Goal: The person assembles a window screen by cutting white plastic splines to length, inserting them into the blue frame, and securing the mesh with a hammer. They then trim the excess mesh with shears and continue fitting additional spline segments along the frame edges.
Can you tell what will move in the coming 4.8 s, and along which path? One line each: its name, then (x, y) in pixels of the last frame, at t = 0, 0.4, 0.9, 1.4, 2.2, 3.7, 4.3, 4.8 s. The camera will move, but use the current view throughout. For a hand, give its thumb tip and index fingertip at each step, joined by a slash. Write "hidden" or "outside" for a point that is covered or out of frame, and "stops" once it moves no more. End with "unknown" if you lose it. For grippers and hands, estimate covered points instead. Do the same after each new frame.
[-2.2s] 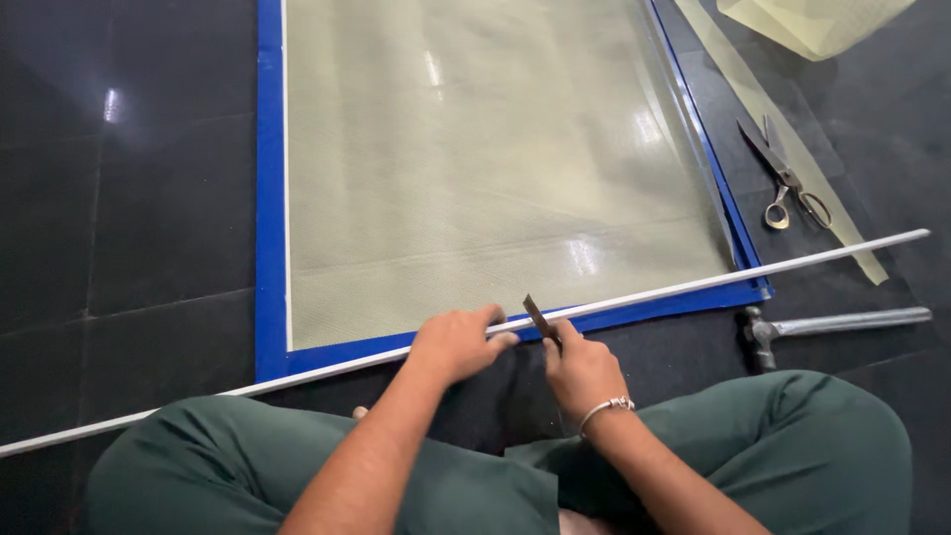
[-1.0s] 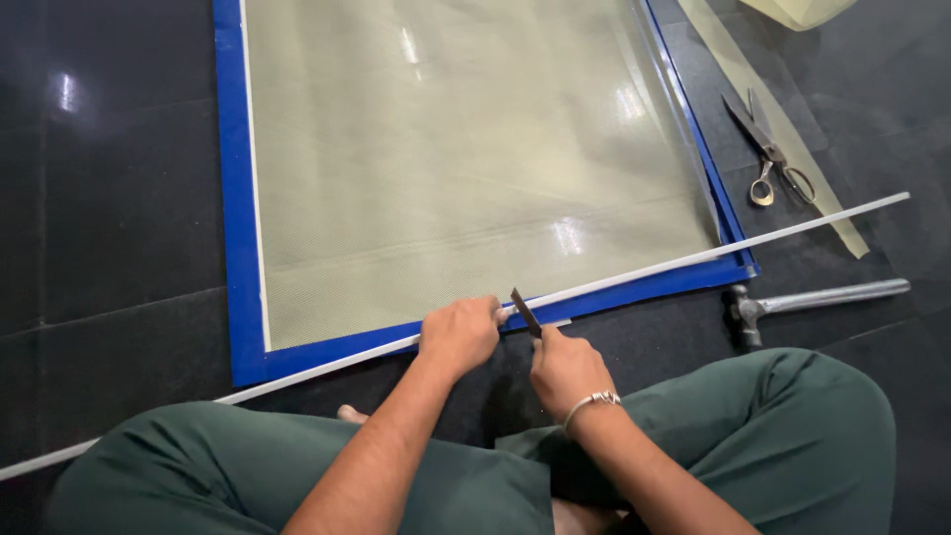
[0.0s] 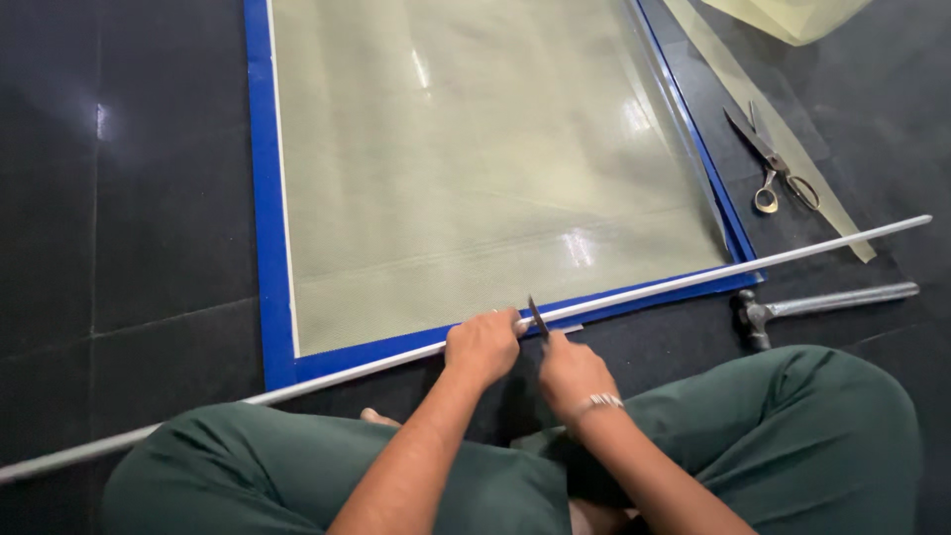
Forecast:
small rusty saw blade: (541, 324) (546, 334) (540, 320) (542, 322) (571, 391) stops
shorter white plastic spline: (731, 270) (734, 271) (733, 273) (732, 277) (792, 263) (620, 298) (556, 273) (544, 269)
longer white plastic spline: (263, 398) (266, 394) (270, 390) (273, 392) (297, 401) (414, 414) stops
left hand: (519, 323)/(512, 326) (519, 325)/(512, 325) (519, 326)/(513, 326) (521, 322)/(513, 321) (514, 332)/(510, 333) (398, 311)/(400, 309) (295, 335)/(304, 326) (307, 384)/(310, 351)
right hand: (547, 350)/(552, 349) (548, 349)/(553, 349) (554, 353)/(558, 350) (553, 350)/(557, 352) (546, 336)/(547, 311) (555, 309)/(535, 290) (607, 268)/(593, 259) (595, 267)/(609, 256)

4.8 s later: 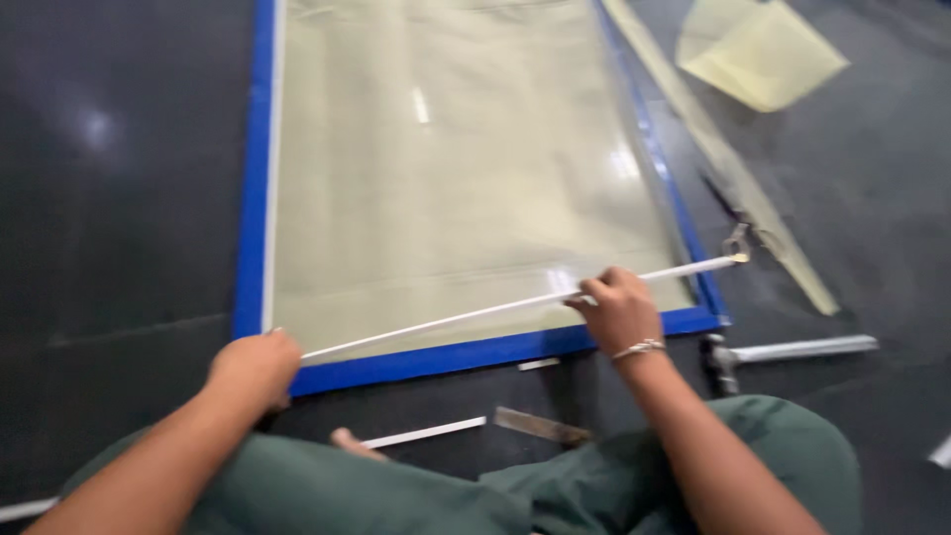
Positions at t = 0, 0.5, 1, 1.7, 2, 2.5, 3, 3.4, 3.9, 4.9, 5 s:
shorter white plastic spline: (520, 303) (482, 309) (488, 323) (491, 339) (482, 337) (488, 338) (487, 338) (486, 339) (487, 347) (511, 339) (511, 341)
left hand: (274, 405)/(280, 371) (272, 402)/(274, 378) (272, 392)/(280, 369) (327, 396)/(328, 360) (414, 386)/(402, 344) (479, 372)/(464, 336) (483, 369)/(461, 333) (473, 339)/(455, 329) (466, 342)/(455, 342) (394, 384)/(397, 348) (396, 387)/(399, 350)
right hand: (569, 304)/(584, 295) (553, 306)/(573, 305) (587, 338)/(589, 311) (680, 339)/(670, 313) (625, 352)/(609, 317) (511, 371)/(513, 333) (503, 372)/(511, 330) (483, 371)/(506, 327) (483, 377)/(509, 339) (426, 385)/(430, 345) (429, 385)/(431, 347)

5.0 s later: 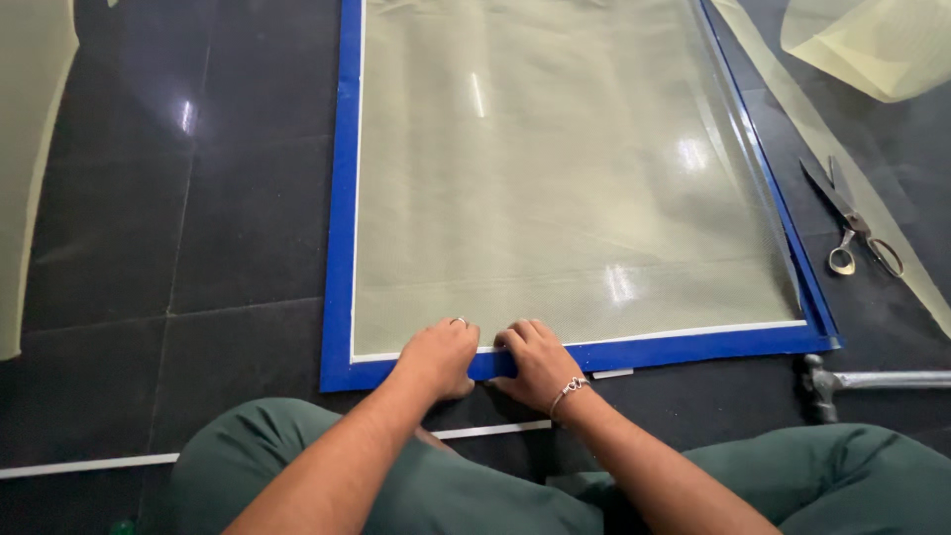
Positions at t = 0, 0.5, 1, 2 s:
left hand: (463, 381)/(466, 344) (429, 383)/(428, 341) (395, 374)/(387, 349) (363, 344)/(360, 342)
right hand: (496, 382)/(499, 343) (486, 384)/(494, 345) (414, 393)/(439, 348) (432, 398)/(447, 358)

